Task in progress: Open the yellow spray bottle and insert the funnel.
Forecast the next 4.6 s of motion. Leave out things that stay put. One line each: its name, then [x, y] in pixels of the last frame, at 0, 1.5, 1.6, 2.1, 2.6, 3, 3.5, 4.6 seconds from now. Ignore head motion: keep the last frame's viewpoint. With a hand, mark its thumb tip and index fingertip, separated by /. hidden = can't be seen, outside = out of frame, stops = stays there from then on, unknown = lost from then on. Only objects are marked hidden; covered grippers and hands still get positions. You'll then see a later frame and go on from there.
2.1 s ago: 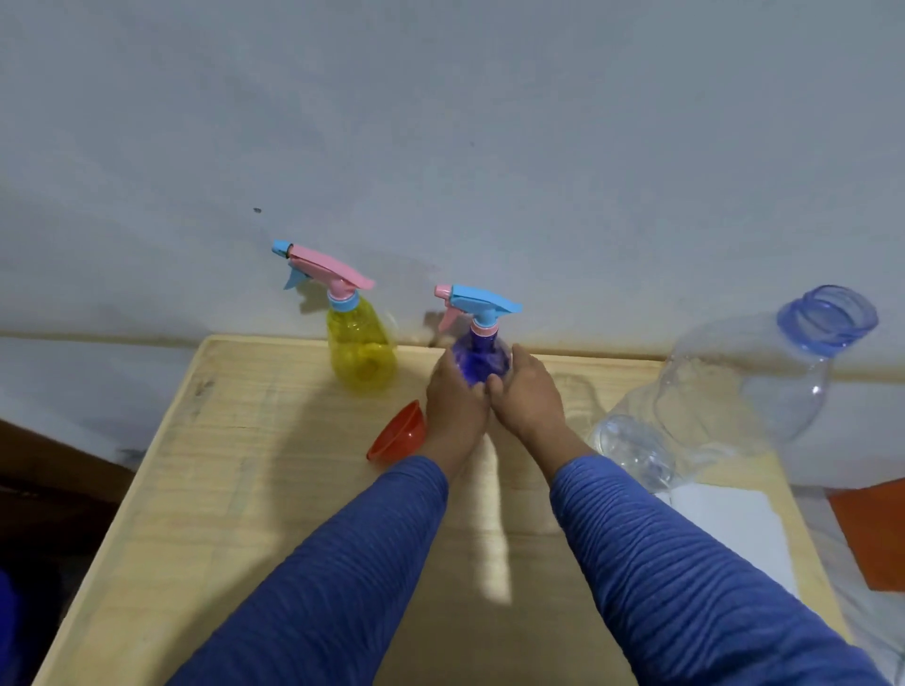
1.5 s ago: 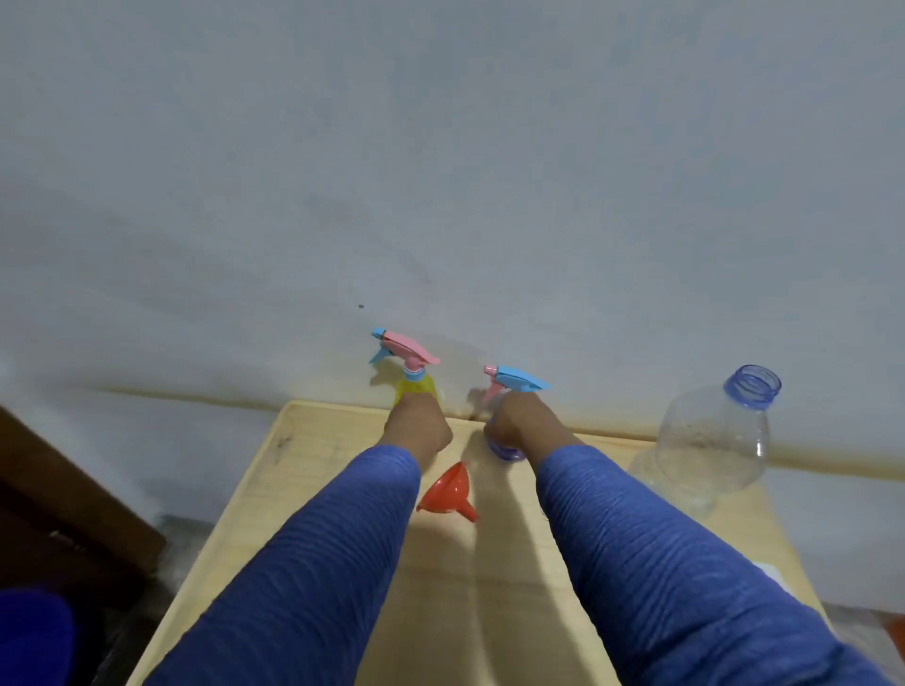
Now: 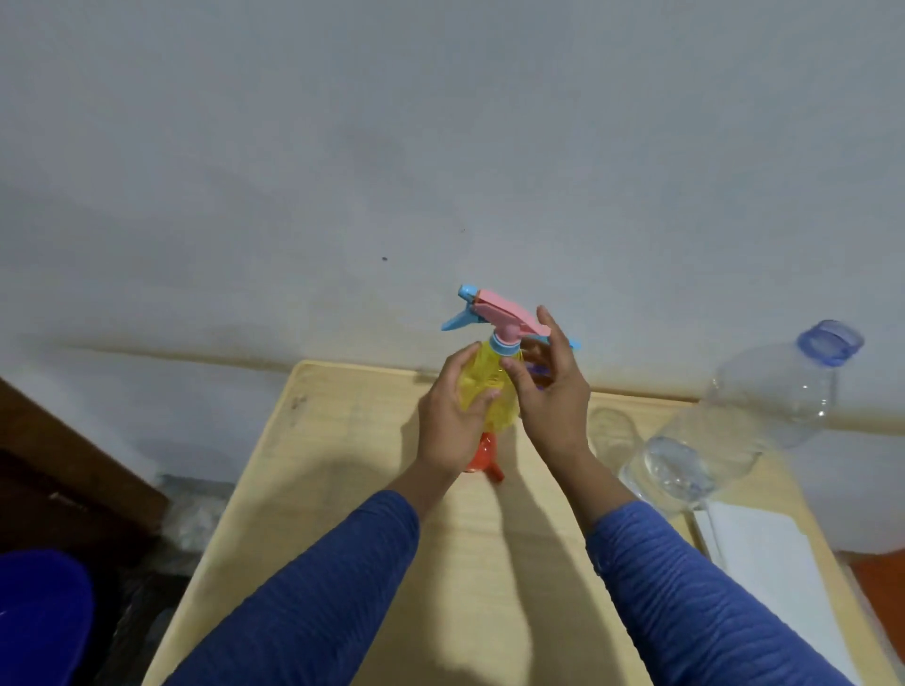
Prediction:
yellow spray bottle: [489, 386] [552, 506] [549, 504] [551, 503] [555, 498] [541, 501] stops
pink spray head with blue trigger: [502, 314] [596, 468] [609, 470] [607, 467] [601, 434] [626, 296] [579, 391] [556, 447]
left hand: [496, 392]/[479, 343] [570, 517]/[542, 476] [569, 518]/[546, 473] [571, 516]/[545, 471] [580, 518]/[546, 472] [557, 524]/[535, 476] [577, 520]/[534, 479] [564, 524]/[535, 478]
right hand: [507, 357]/[539, 307] [579, 482]/[594, 454] [580, 485]/[588, 444] [585, 483]/[578, 446] [575, 448]/[598, 428] [594, 318]/[621, 315] [570, 403]/[586, 399] [546, 453]/[566, 440]

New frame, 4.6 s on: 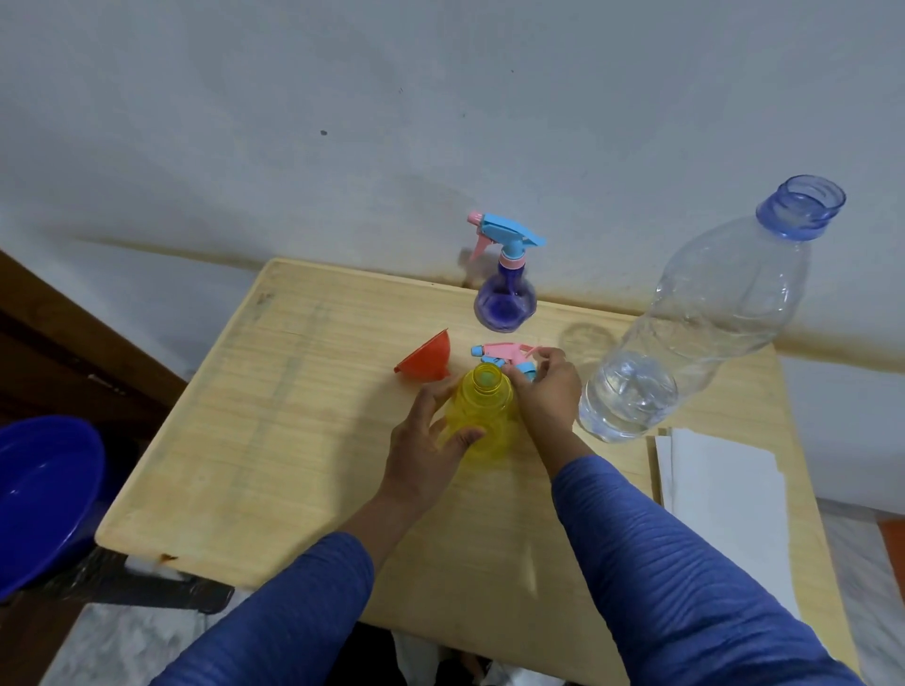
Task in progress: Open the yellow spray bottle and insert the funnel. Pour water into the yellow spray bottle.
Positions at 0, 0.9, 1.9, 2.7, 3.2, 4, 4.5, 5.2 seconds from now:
pink spray head with blue trigger: [505, 355] [457, 355] stops
red funnel: [427, 359] [426, 361] [483, 349] [489, 358] stops
clear plastic water bottle: [703, 311] [703, 311] [703, 311] [697, 322] [648, 303] [688, 338] [714, 332] [714, 325]
right hand: [505, 364]/[533, 353] [446, 348]/[434, 335] [509, 375]/[509, 349] [617, 339]/[815, 262] [598, 327]/[708, 186] [691, 371]/[635, 272] [699, 367]/[613, 284] [703, 372]/[606, 283]

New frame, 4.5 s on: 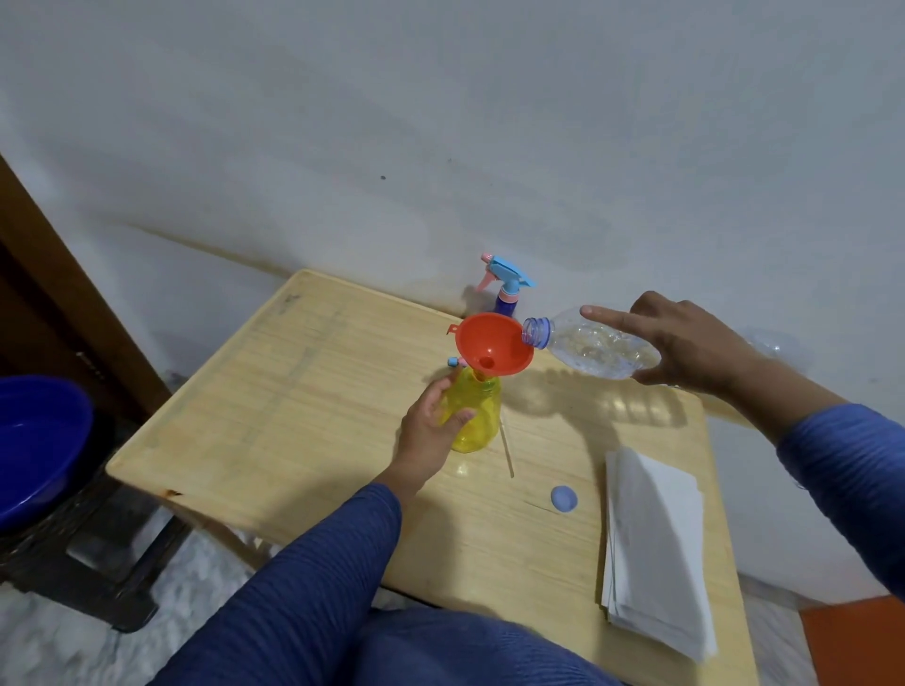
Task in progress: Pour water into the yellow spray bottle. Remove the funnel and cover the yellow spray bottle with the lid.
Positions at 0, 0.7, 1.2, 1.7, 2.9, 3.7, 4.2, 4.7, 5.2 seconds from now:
red funnel: [493, 345] [493, 345] [493, 345] [493, 345] [493, 345] [493, 345] [493, 345] [487, 333] [434, 328]
clear plastic water bottle: [648, 347] [648, 342] [652, 332] [657, 326] [649, 322] [617, 343] [628, 335] stops
right hand: [637, 377]/[585, 301] [639, 382]/[581, 302] [636, 355]/[579, 295] [641, 354]/[584, 292] [615, 342]/[673, 237] [574, 354]/[688, 308] [503, 389]/[536, 346] [506, 353]/[507, 343] [459, 313]/[451, 310]

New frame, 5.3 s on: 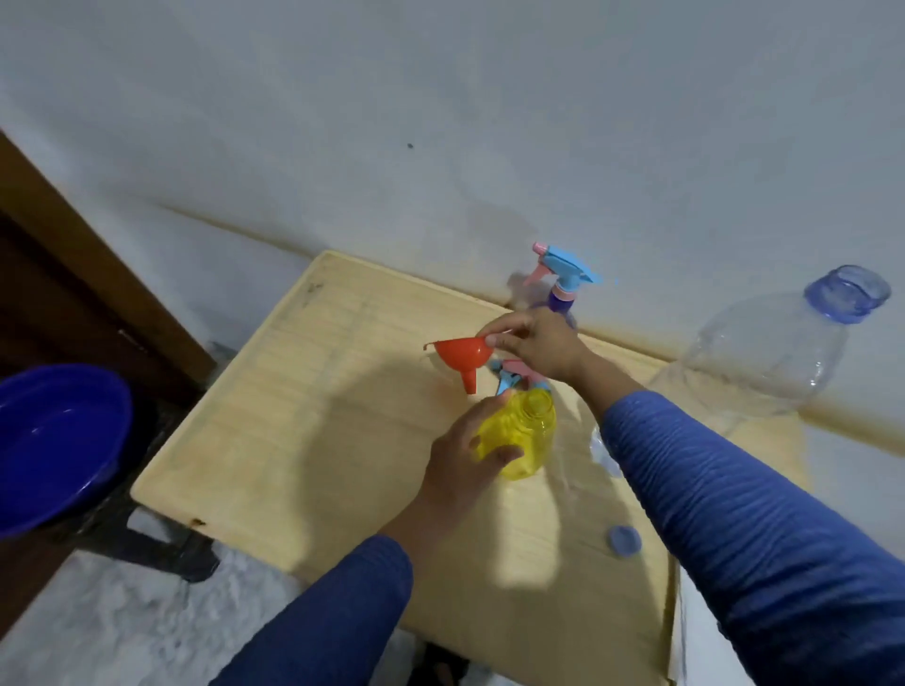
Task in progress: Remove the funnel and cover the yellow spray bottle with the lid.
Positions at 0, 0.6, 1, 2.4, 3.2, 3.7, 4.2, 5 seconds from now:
pink spray head with blue trigger: [516, 372] [520, 371] [529, 372] [552, 383] [549, 374] [553, 382] stops
red funnel: [464, 356] [448, 373] stops
right hand: [490, 340]/[481, 337] [525, 366]/[547, 335] [533, 380]/[543, 349] [537, 404]/[574, 354] [523, 403]/[560, 338] [530, 416]/[540, 353] [512, 416]/[543, 357] [526, 413]/[542, 348]

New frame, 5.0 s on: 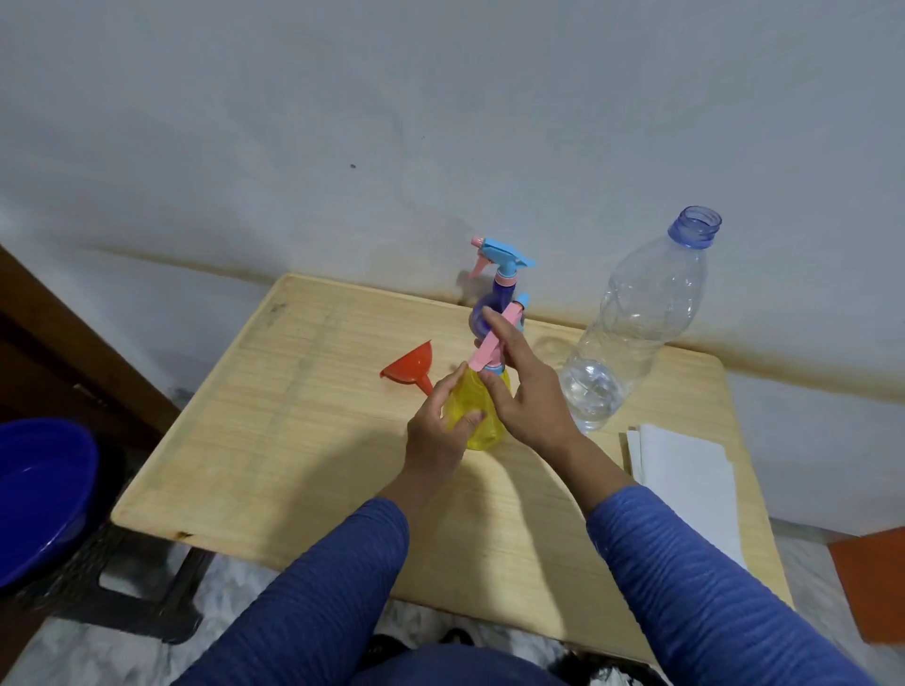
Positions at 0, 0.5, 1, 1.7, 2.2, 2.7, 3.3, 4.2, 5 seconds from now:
yellow spray bottle: [475, 410] [476, 409] [473, 406] [489, 431] [472, 507] [469, 506] [419, 429] [427, 343] [395, 284]
pink spray head with blue trigger: [495, 338] [496, 338] [498, 336] [500, 306] [421, 386] [416, 381] [415, 340] [416, 241] [387, 210]
left hand: [478, 412]/[462, 367] [480, 406]/[462, 367] [475, 405]/[461, 366] [364, 423]/[354, 407] [284, 460]/[247, 444] [286, 460]/[250, 444] [399, 439]/[396, 409] [414, 350]/[402, 316] [391, 289]/[378, 275]
right hand: [479, 373]/[483, 314] [467, 368]/[489, 297] [475, 363]/[517, 301] [490, 309]/[489, 274] [420, 386]/[408, 376] [411, 386]/[401, 376] [418, 354]/[427, 305] [418, 338]/[458, 303] [404, 289]/[414, 257]

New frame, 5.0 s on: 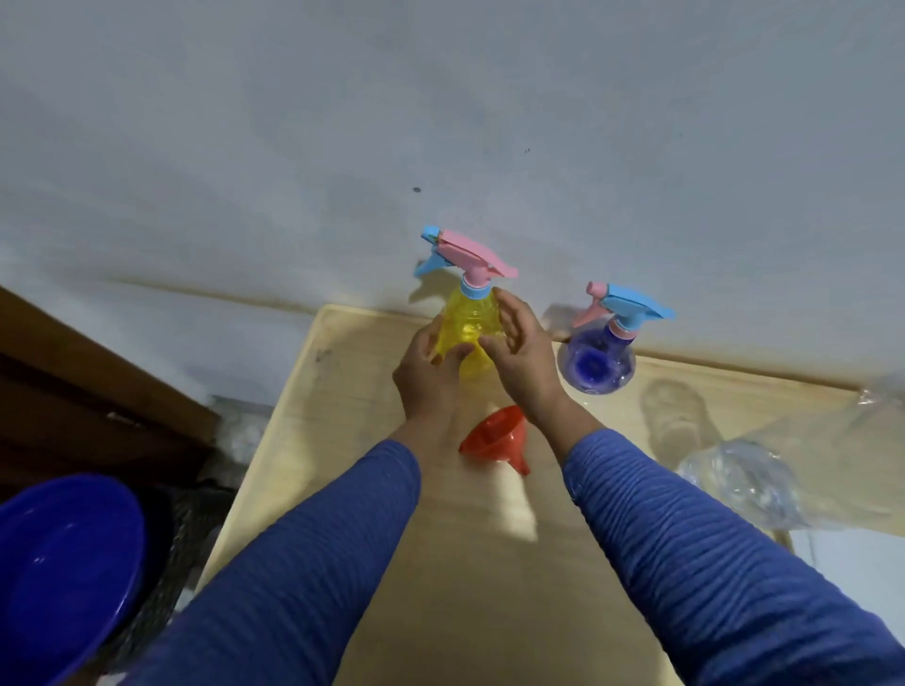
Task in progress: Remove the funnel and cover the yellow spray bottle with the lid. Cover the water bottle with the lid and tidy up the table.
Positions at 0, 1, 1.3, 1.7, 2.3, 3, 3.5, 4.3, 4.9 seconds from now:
clear plastic water bottle: [806, 467] [806, 467] [806, 467] [806, 467] [882, 458] [869, 457] [884, 467] stops
blue bottle cap: [746, 613] [746, 613] [746, 613] [746, 613] [747, 610] outside outside outside outside
left hand: [468, 345]/[448, 324] [454, 418]/[440, 386] [556, 508]/[537, 466] [865, 556]/[789, 408] outside/[891, 360] outside/[887, 359] outside/[903, 357] outside outside
right hand: [484, 344]/[493, 298] [553, 461]/[595, 427] [690, 596]/[743, 554] [794, 672]/[835, 620] [740, 626]/[744, 566] outside outside outside outside

